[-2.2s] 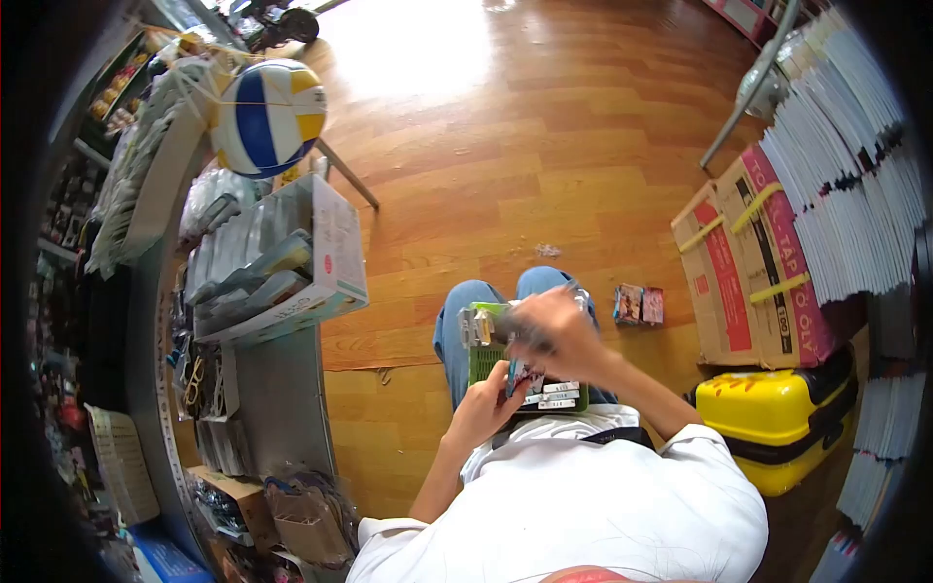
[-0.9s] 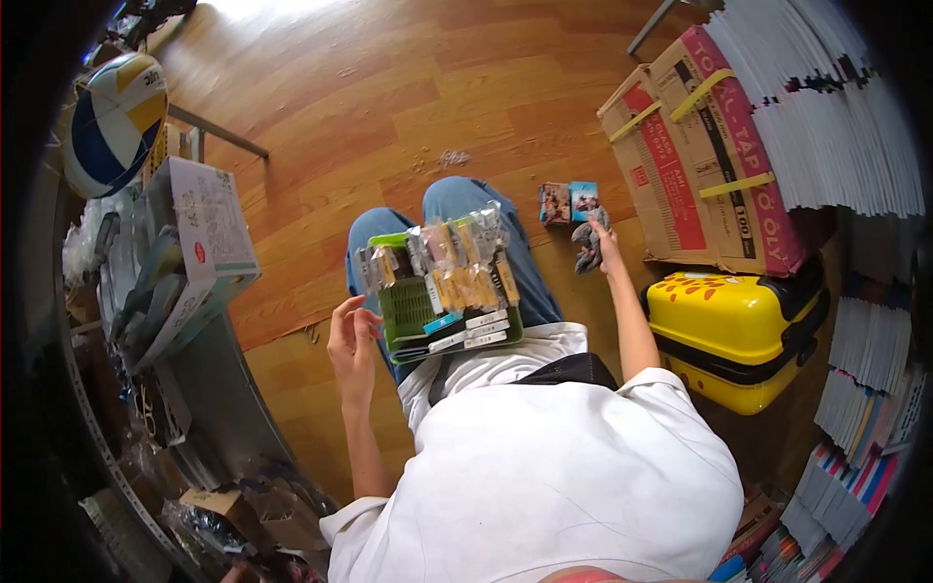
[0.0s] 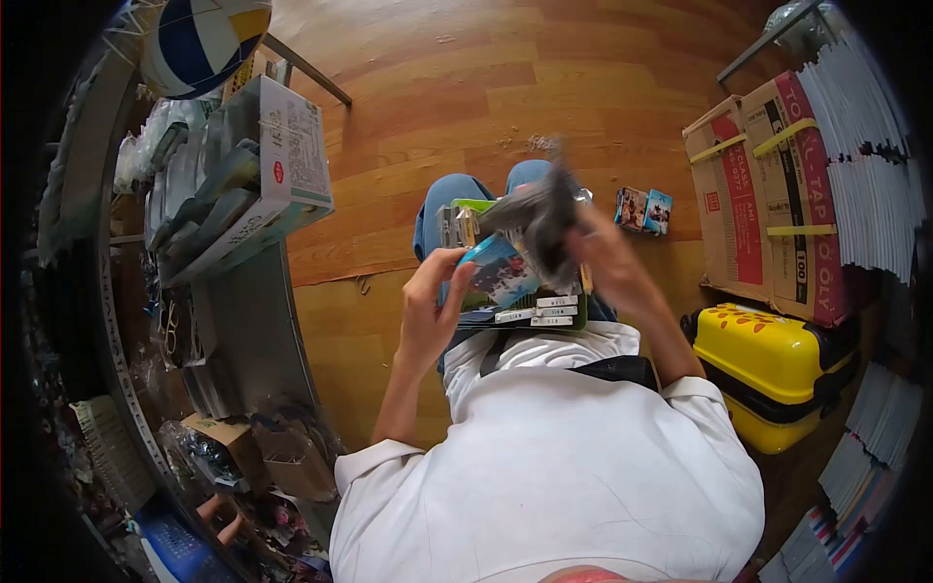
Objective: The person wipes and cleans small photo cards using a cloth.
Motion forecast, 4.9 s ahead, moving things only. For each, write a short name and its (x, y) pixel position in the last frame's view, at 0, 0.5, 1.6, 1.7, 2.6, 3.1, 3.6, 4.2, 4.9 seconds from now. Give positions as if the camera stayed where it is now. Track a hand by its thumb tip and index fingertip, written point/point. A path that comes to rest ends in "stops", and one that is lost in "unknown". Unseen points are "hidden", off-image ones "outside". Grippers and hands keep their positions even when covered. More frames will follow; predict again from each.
grey cloth: (545, 222) (533, 194) (527, 229) (534, 234) (515, 207) (569, 211) (672, 272) (646, 256) (659, 260)
blue photo card pack: (499, 271) (507, 263) (512, 282) (508, 253) (532, 281) (544, 303) (673, 212) (630, 209) (630, 209)
left hand: (470, 270)/(468, 260) (483, 257)/(482, 252) (501, 295)/(495, 301) (496, 256)/(493, 258) (525, 290)/(516, 295) (532, 319)/(523, 318) (557, 254)/(548, 230) (458, 297)/(454, 284) (471, 319)/(468, 308)
right hand: (566, 240)/(548, 208) (529, 180)/(531, 200) (508, 216)/(510, 241) (529, 179)/(512, 214) (517, 182)/(511, 221) (553, 214)/(568, 238) (675, 233)/(670, 246) (644, 226)/(648, 248) (646, 215)/(649, 246)

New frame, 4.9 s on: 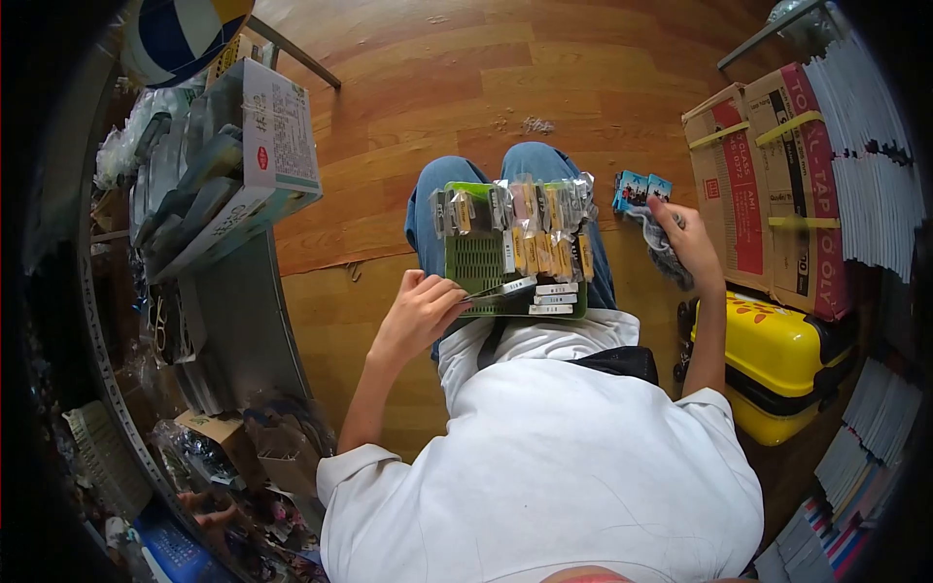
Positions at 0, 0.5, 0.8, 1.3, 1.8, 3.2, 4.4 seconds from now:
grey cloth: (663, 248) (524, 290) (526, 299) (569, 253) (524, 264) hidden (506, 291)
stack of photo cards: (483, 297) (456, 276) (468, 279) (484, 295) (455, 278) (412, 250) (393, 241)
left hand: (467, 308)/(465, 297) (448, 286)/(442, 284) (450, 247)/(500, 212) (477, 256)/(498, 232) (471, 269)/(474, 252) (451, 243)/(455, 232) (409, 224)/(464, 211)
right hand: (652, 201)/(653, 233) (495, 301)/(493, 284) (488, 297)/(482, 292) (496, 328)/(455, 246) (499, 283)/(497, 244) (452, 257)/(414, 235) (530, 280)/(483, 267)

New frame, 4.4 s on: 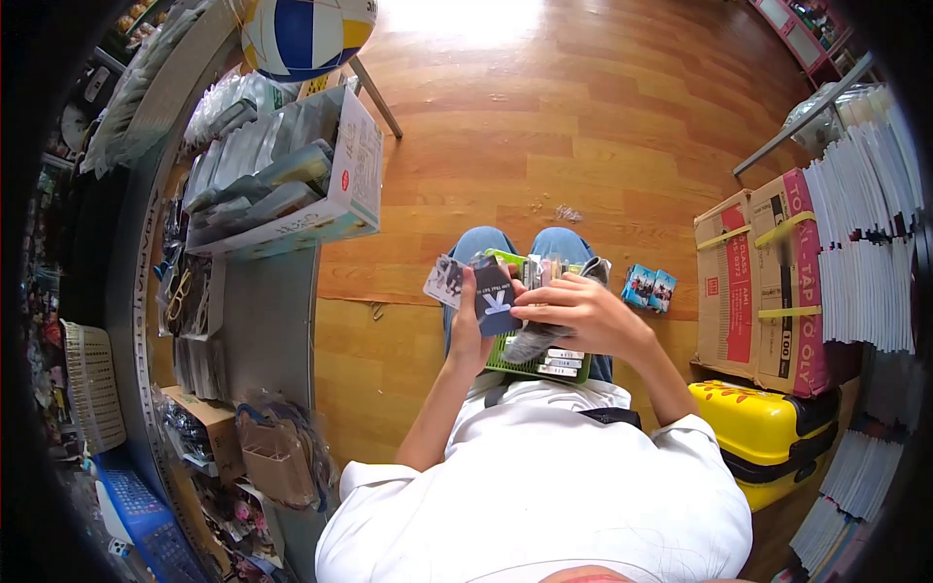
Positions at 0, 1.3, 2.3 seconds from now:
grey cloth: (534, 338) (638, 326) (655, 352)
stack of photo cards: (449, 281) (516, 293) (507, 315)
dark photo card with white logo: (494, 297) (619, 280) hidden
left hand: (464, 271)/(508, 272) (545, 276)/(563, 280) (507, 301)/(527, 302)
right hand: (552, 333)/(520, 315) (630, 311)/(633, 307) (639, 351)/(658, 330)

